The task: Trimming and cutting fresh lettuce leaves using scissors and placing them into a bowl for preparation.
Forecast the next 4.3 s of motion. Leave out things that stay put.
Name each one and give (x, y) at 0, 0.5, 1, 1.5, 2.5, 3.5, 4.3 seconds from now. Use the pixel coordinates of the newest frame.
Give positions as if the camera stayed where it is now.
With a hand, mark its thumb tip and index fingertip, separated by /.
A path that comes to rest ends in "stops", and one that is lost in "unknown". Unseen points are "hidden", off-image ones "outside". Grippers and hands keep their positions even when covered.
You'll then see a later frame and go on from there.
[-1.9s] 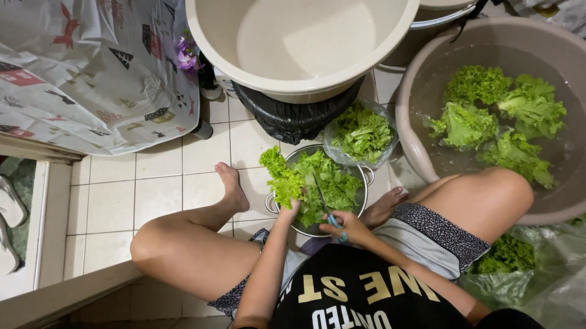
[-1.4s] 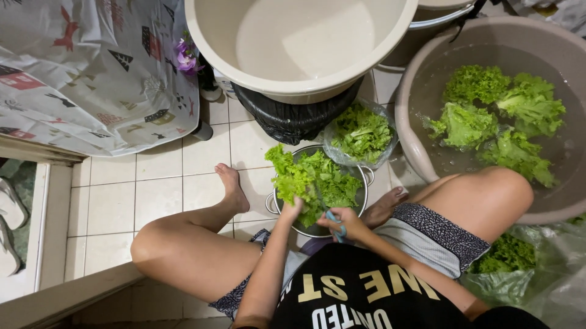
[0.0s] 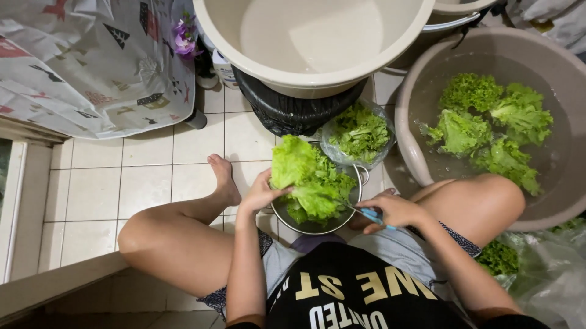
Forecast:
blue-handled scissors: (365, 213) (337, 209) (332, 213) (324, 212) (321, 213) (331, 215) (326, 218)
small bunch of lettuce leaves: (302, 174) (280, 155) (291, 159) (291, 157) (299, 157) (303, 169) (312, 166)
left hand: (294, 192)/(290, 170) (286, 172)/(268, 158) (297, 181)/(284, 162) (301, 181)/(284, 162) (302, 177)/(284, 163) (302, 190)/(293, 168) (312, 185)/(295, 162)
right hand: (365, 237)/(357, 209) (336, 231)/(332, 210) (326, 228)/(327, 216) (319, 215)/(317, 222) (313, 224)/(317, 220) (322, 234)/(326, 219) (316, 219)/(323, 227)

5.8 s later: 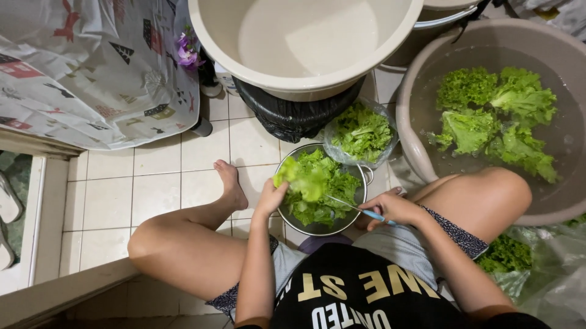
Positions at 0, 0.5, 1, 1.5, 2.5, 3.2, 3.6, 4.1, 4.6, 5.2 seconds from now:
blue-handled scissors: (363, 211) (326, 211) (329, 217) (325, 213) (343, 206) (412, 135) (381, 123) (375, 123) (421, 94) (418, 101)
small bunch of lettuce leaves: (300, 178) (304, 170) (298, 171) (309, 167) hidden hidden hidden hidden hidden hidden
clear plastic bag of lettuce scraps: (361, 133) (361, 133) (361, 133) (361, 133) (361, 133) (361, 133) (356, 127) (356, 129) (372, 127) (375, 126)
left hand: (293, 186)/(290, 181) (297, 182)/(292, 170) (302, 185)/(294, 175) (306, 183)/(300, 176) (286, 177)/(284, 179) (342, 132)/(339, 128) (350, 141)/(332, 122) (338, 142)/(344, 124) (346, 132)/(345, 130) (364, 124)/(360, 127)
right hand: (368, 235)/(360, 210) (327, 222)/(322, 217) (321, 222)/(325, 227) (319, 217)/(324, 222) (329, 209)/(333, 202) (403, 129)/(414, 122) (373, 126)/(387, 115) (368, 130)/(378, 117) (410, 95)/(414, 95) (411, 111)/(420, 100)

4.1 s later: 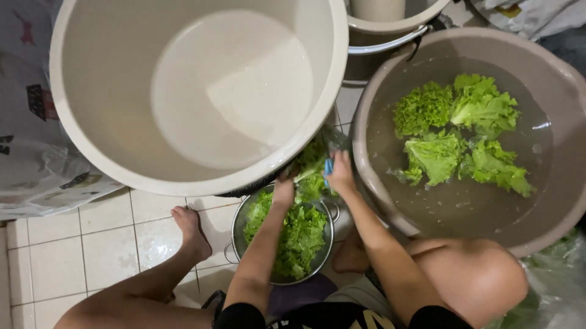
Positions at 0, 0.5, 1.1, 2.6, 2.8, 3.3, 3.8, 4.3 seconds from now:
blue-handled scissors: (329, 164) (369, 145) (368, 148) (365, 144) (365, 137) (371, 129) (369, 128) (366, 131)
clear plastic bag of lettuce scraps: (313, 164) (328, 167) (329, 168) (326, 173) (328, 167) (334, 160) (334, 159) (332, 165)
left hand: (292, 187)/(296, 167) (300, 176)/(297, 174) (313, 176)/(310, 177) (287, 198)/(286, 201) (293, 184)/(291, 187) (297, 154)/(295, 156) (283, 169)/(281, 171) (266, 203)/(264, 205)
right hand: (322, 173)/(332, 158) (356, 147)/(362, 146) (361, 161)/(371, 146) (362, 160)/(368, 142) (362, 152)/(368, 134) (363, 142)/(372, 125) stops

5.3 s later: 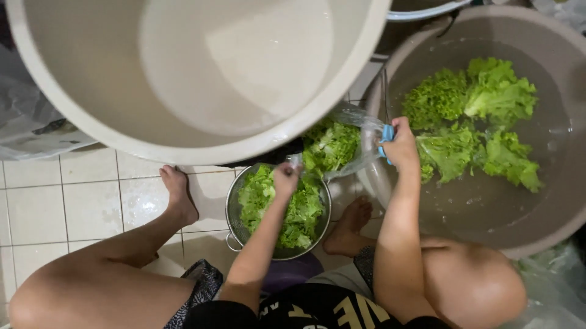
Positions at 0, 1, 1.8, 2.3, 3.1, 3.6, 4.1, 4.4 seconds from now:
blue-handled scissors: (386, 130) (409, 133) (441, 156) (431, 142) outside (573, 120) (500, 144) (350, 203)
clear plastic bag of lettuce scraps: (333, 144) (336, 145) (334, 149) (342, 148) (333, 165) stops
head of green leaf lettuce: (446, 153) (446, 153) (446, 153) (460, 149) (568, 124) (492, 120) (422, 128) (300, 191)
left hand: (300, 165)/(297, 168) (288, 162)/(283, 151) (362, 199)/(361, 180) (358, 205)/(362, 193) (323, 221)/(325, 210) (307, 235)/(310, 223) (301, 230)/(301, 216) (296, 233)/(280, 200)
right hand: (379, 143)/(391, 126) (397, 128)/(413, 123) (423, 165)/(462, 152) (431, 153)/(443, 134) outside (553, 131)/outside (466, 132)/(491, 132) (326, 203)/(325, 192)

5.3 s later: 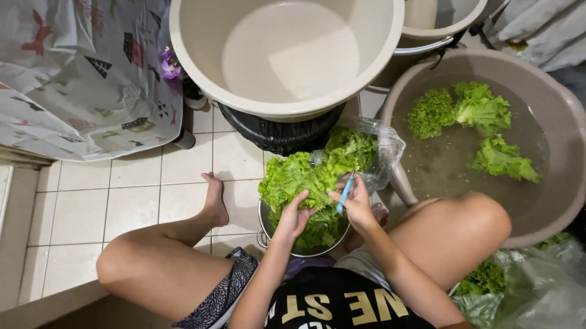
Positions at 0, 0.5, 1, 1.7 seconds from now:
blue-handled scissors: (347, 188) (368, 173) (364, 175) (356, 187)
left hand: (306, 191)/(310, 190) (300, 183)/(306, 181) (328, 194)/(320, 181) (334, 191)/(326, 192)
right hand: (331, 191)/(346, 178) (339, 186)/(350, 179) (335, 188)/(349, 175) (340, 185)/(361, 167)

